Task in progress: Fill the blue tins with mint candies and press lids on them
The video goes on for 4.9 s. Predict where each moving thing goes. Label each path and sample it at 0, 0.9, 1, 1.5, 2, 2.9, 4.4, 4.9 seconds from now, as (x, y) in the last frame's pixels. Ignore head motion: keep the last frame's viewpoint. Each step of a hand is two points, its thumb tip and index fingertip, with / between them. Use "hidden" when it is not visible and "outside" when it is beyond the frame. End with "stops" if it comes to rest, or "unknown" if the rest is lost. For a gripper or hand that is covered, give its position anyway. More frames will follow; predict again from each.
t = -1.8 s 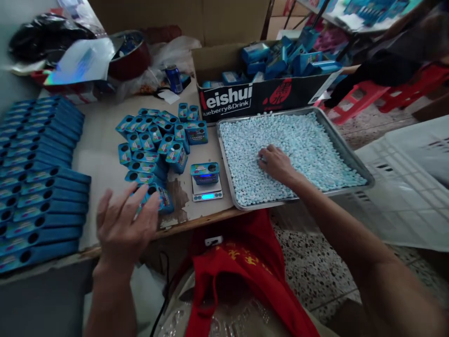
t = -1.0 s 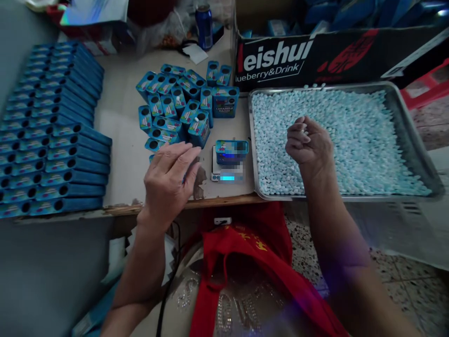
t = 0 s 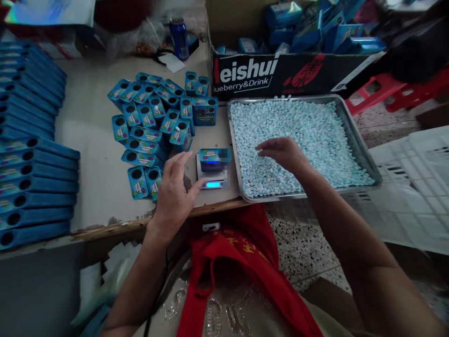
blue tin: (214, 158) (214, 158) (214, 158) (214, 158) (222, 159) (49, 138) (37, 134) (37, 134)
blue tin: (181, 136) (181, 136) (181, 136) (181, 136) (181, 136) (177, 146) (213, 160) (215, 159)
handful of mint candies: hidden hidden hidden hidden hidden hidden (260, 158) (299, 149)
left hand: (203, 178)/(194, 152) (198, 177)/(196, 155) (194, 176)/(192, 153) (190, 173)/(190, 152) (212, 164)/(222, 149) (57, 125)/(50, 124) (185, 175)/(192, 165) (210, 155)/(207, 152)
right hand: (258, 154)/(255, 152) (256, 160)/(252, 158) (256, 164)/(253, 163) (235, 155)/(230, 153) (247, 140)/(245, 139) (189, 140)/(182, 140) (259, 162)/(255, 160) (289, 141)/(294, 144)

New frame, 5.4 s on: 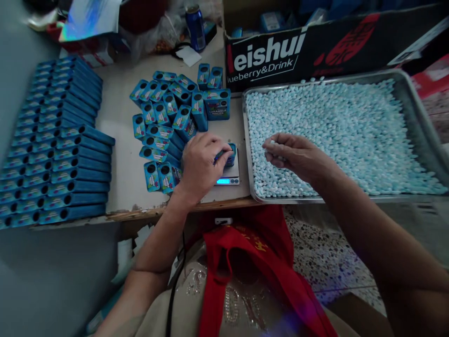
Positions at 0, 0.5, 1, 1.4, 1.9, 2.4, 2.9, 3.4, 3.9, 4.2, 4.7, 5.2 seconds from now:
blue tin: (226, 154) (217, 156) (223, 155) stops
handful of mint candies: (272, 146) (232, 143) (256, 130) (249, 134) hidden hidden hidden hidden hidden hidden hidden hidden
left hand: (227, 151)/(228, 152) (208, 150)/(206, 148) (215, 151)/(214, 150) (209, 147)/(208, 148) (185, 164)/(182, 157) (198, 160)/(195, 155) (199, 162)/(196, 154) (185, 166)/(186, 155) (189, 163)/(189, 152) (197, 164)/(199, 153) (202, 163)/(205, 150) (199, 163)/(205, 147)
right hand: (259, 145)/(267, 150) (228, 151)/(223, 150) (226, 140)/(243, 140) (224, 148)/(238, 148) (222, 155)/(223, 155) (270, 155)/(267, 156) (228, 146)/(225, 147) (232, 149)/(222, 156) (272, 168)/(266, 156) (276, 157)/(274, 157) (273, 152)/(273, 152) (236, 146)/(238, 145)

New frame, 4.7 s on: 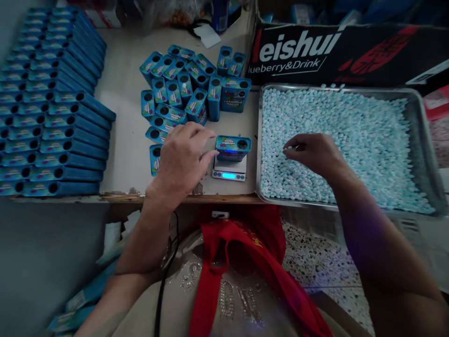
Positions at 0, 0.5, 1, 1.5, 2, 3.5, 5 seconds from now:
blue tin: (232, 148) (232, 148) (232, 148) (232, 148) (232, 148) (230, 147) (246, 133)
left hand: (213, 152)/(219, 139) (209, 152)/(219, 136) (203, 153)/(211, 138) (206, 153)/(217, 140) (211, 151)/(223, 138) (221, 156)/(221, 125) (252, 144)/(247, 126)
right hand: (283, 152)/(282, 153) (253, 140)/(253, 139) (245, 144)/(237, 145) (253, 136)/(255, 138) (241, 138)/(243, 140) (278, 143)/(276, 144) (284, 126)/(268, 114)

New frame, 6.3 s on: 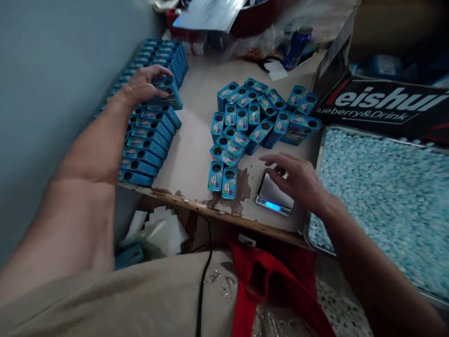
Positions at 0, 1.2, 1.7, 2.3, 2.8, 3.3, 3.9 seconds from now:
blue tin: (229, 183) (294, 176) (297, 174) stops
handful of mint candies: hidden hidden hidden (379, 210) (353, 175) (325, 173) hidden
right hand: (270, 167)/(259, 160) (304, 183)/(304, 180) (351, 217)/(356, 194) (377, 198)/(363, 199) (336, 183)/(326, 179) (314, 179)/(302, 174) (357, 200)/(356, 184)

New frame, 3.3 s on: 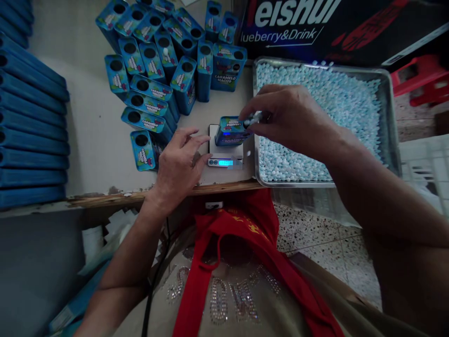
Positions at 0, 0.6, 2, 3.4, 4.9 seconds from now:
left hand: (208, 153)/(211, 140) (229, 131)/(226, 124) (202, 133)/(201, 123) (245, 114)/(240, 110) (221, 122)/(221, 118)
right hand: (247, 128)/(236, 126) (286, 138)/(283, 124) (244, 123)/(240, 114) (279, 136)/(279, 131) (281, 141)/(280, 140)

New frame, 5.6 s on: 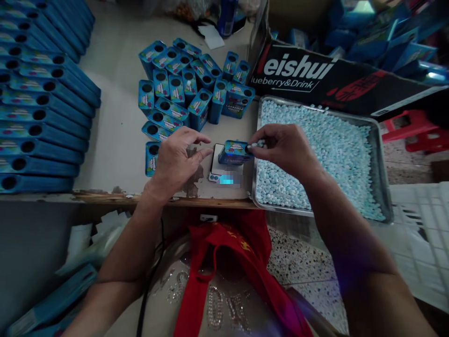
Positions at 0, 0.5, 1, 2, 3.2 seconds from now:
blue tin: (235, 153) (235, 153) (235, 153) (235, 153) (70, 53)
left hand: (209, 148)/(210, 144) (212, 152)/(214, 143) (215, 150)/(214, 141) (219, 156)/(221, 139) (85, 36)/(71, 31)
right hand: (249, 148)/(248, 147) (253, 151)/(240, 151) (269, 174)/(265, 160) (275, 157)/(271, 156) (219, 149)/(212, 144)

